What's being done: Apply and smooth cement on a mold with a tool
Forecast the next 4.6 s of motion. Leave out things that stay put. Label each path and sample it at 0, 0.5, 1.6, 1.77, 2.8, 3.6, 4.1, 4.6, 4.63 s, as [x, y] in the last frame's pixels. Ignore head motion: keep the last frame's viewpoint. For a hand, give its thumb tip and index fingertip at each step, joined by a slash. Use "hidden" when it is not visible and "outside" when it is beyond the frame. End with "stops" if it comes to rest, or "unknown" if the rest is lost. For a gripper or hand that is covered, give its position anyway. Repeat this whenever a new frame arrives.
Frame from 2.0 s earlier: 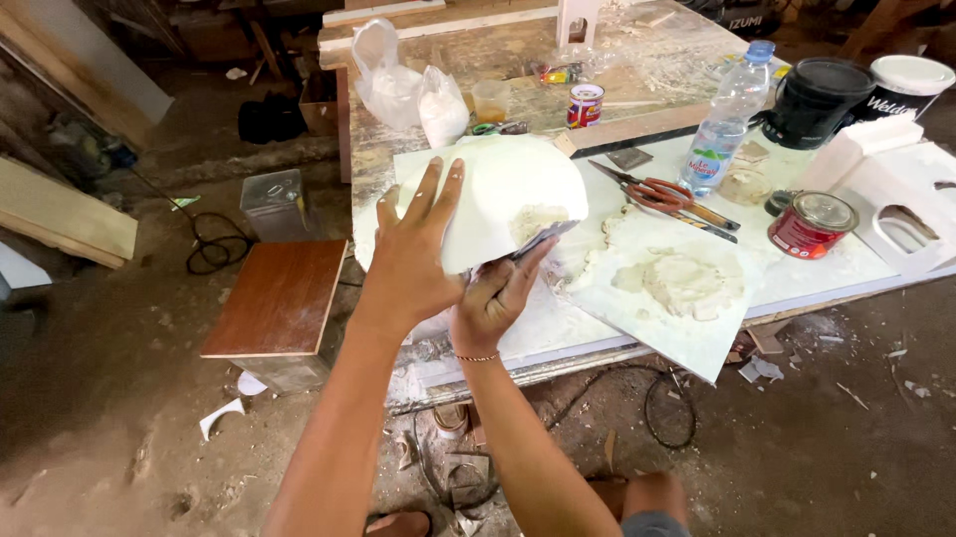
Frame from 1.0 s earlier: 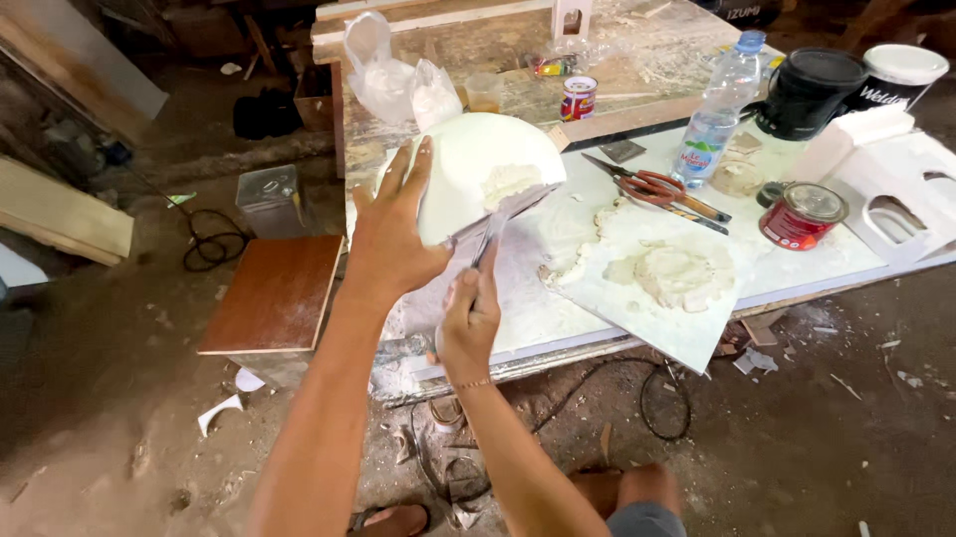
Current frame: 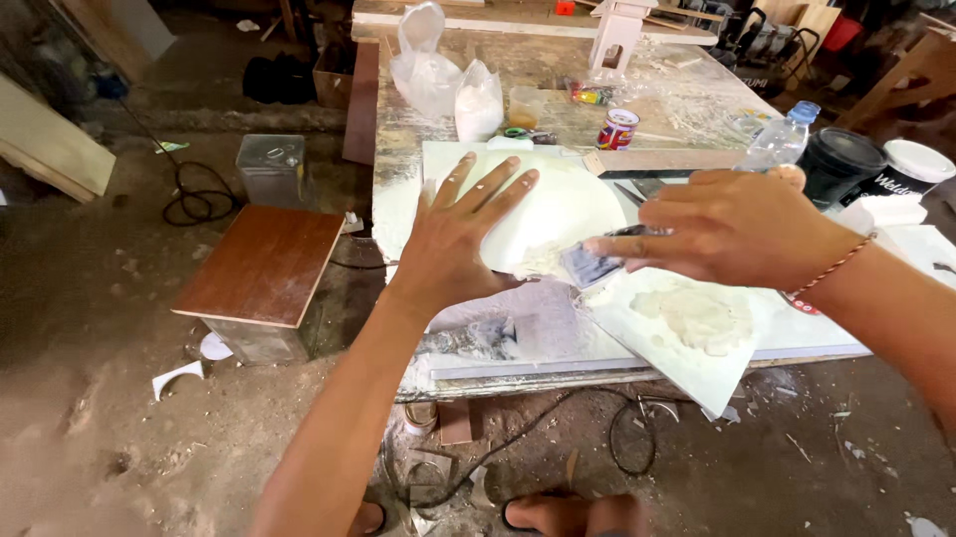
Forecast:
metal putty knife: [597, 258] [557, 291] [566, 256] [623, 235] [619, 217] [570, 299] [571, 297] [587, 302] [600, 301]
left hand: [543, 286]/[530, 176] [534, 280]/[530, 174] [536, 285]/[528, 175] [536, 283]/[530, 176] [538, 285]/[531, 178] [540, 309]/[523, 205] [535, 304]/[528, 205] [544, 313]/[530, 212] [546, 317]/[530, 212]
right hand: [638, 265]/[593, 243] [600, 300]/[553, 277] [606, 276]/[569, 237] [660, 264]/[626, 221] [650, 249]/[611, 204] [592, 337]/[575, 282] [586, 337]/[575, 277] [601, 341]/[591, 280] [616, 341]/[604, 280]

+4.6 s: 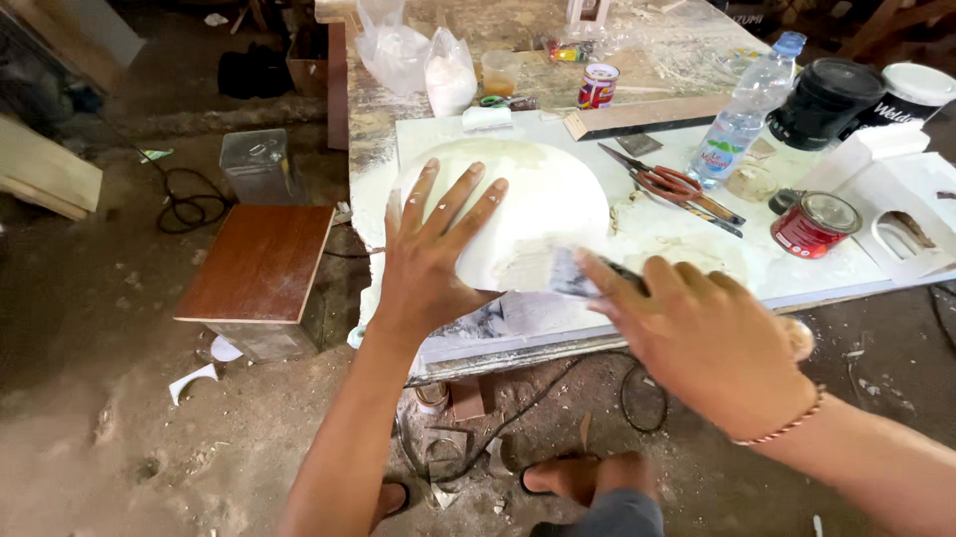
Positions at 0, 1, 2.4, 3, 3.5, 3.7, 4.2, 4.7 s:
metal putty knife: [580, 273] [604, 273] [619, 297] [573, 299] [575, 311] [595, 276] [578, 267] [561, 305]
left hand: [527, 295]/[498, 188] [524, 312]/[501, 206] [533, 297]/[502, 197] [528, 280]/[490, 187] [521, 286]/[483, 191] [513, 283]/[491, 190] stops
right hand: [599, 313]/[581, 252] [614, 317]/[602, 256] [634, 338]/[625, 279] [574, 343]/[582, 296] [586, 345]/[587, 297] [569, 317]/[573, 276] [596, 309]/[585, 275] [573, 334]/[572, 300]

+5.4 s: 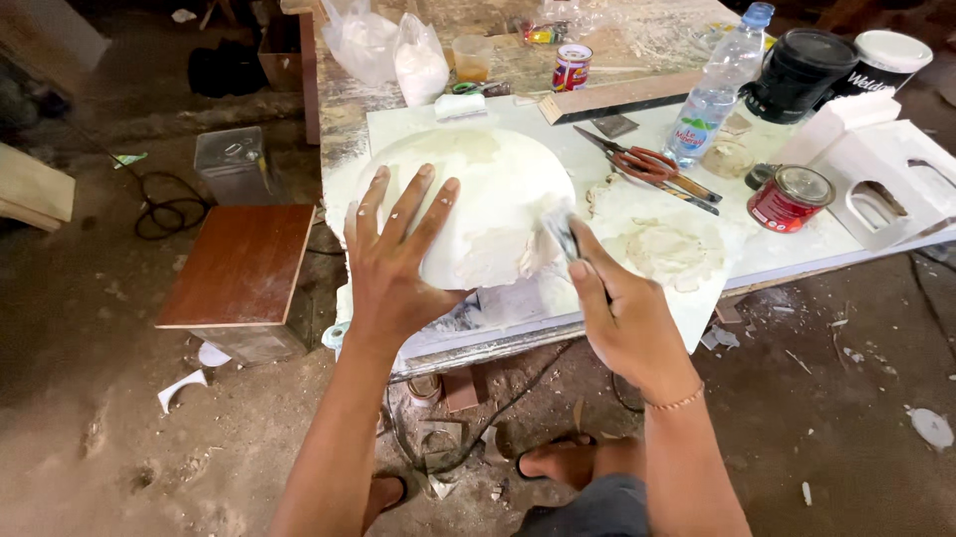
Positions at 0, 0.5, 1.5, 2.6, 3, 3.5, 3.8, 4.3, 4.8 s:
metal putty knife: [563, 236] [573, 263] [564, 263] [540, 277] [539, 235] [568, 204] [562, 267] [542, 199] [576, 262]
left hand: [493, 272]/[454, 187] [477, 256]/[442, 162] [493, 259]/[452, 170] [483, 269]/[435, 180] [484, 279]/[436, 183] [482, 287]/[440, 191] [486, 285]/[449, 192] [474, 286]/[441, 197] [482, 268]/[448, 180]
right hand: [576, 277]/[573, 225] [566, 296]/[570, 254] [559, 293]/[564, 258] [551, 314]/[541, 268] [563, 274]/[552, 225] [589, 237]/[567, 194] [587, 284]/[564, 249] [579, 207]/[546, 188] [601, 285]/[579, 253]

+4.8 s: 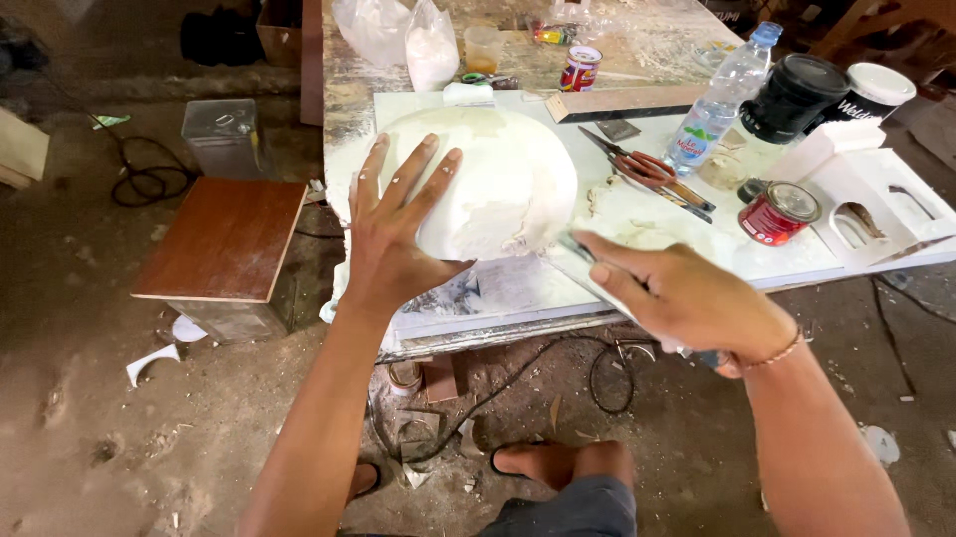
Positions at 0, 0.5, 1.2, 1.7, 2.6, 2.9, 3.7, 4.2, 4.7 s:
white dome-shaped mold: [468, 183] [479, 178] [496, 199] [495, 191] [499, 192] [503, 198] stops
metal putty knife: [581, 251] [556, 283] [573, 290] [607, 295] [595, 286] [559, 272] [589, 264] [577, 270] [590, 270]
left hand: [487, 251]/[464, 158] [490, 249]/[474, 148] [533, 241]/[526, 185] [525, 274]/[505, 179] [534, 270]/[515, 187] [532, 267]/[523, 185] [526, 257]/[531, 183] [516, 269]/[521, 192] [520, 278]/[515, 198]
right hand: [605, 273]/[583, 243] [581, 295]/[570, 265] [589, 320]/[582, 284] [622, 327]/[602, 281] [594, 321]/[594, 274] [560, 314]/[563, 268] [593, 292]/[583, 262] [586, 309]/[574, 264] [594, 308]/[584, 263]

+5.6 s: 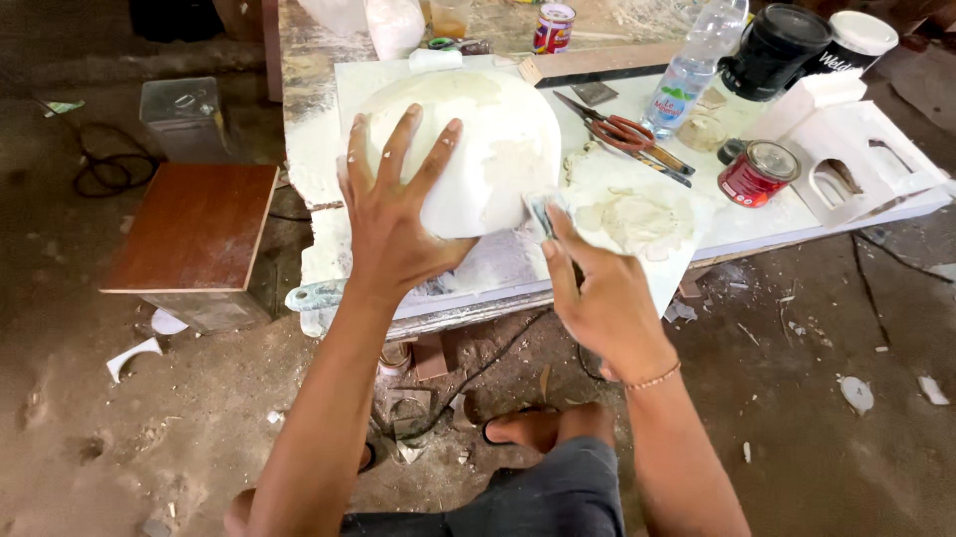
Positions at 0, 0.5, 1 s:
metal putty knife: [544, 216] [529, 208] [516, 203]
left hand: [483, 233]/[456, 129] [478, 236]/[461, 144] [480, 237]/[470, 150]
right hand: [550, 254]/[540, 223] [537, 246]/[535, 200] [524, 232]/[524, 204]

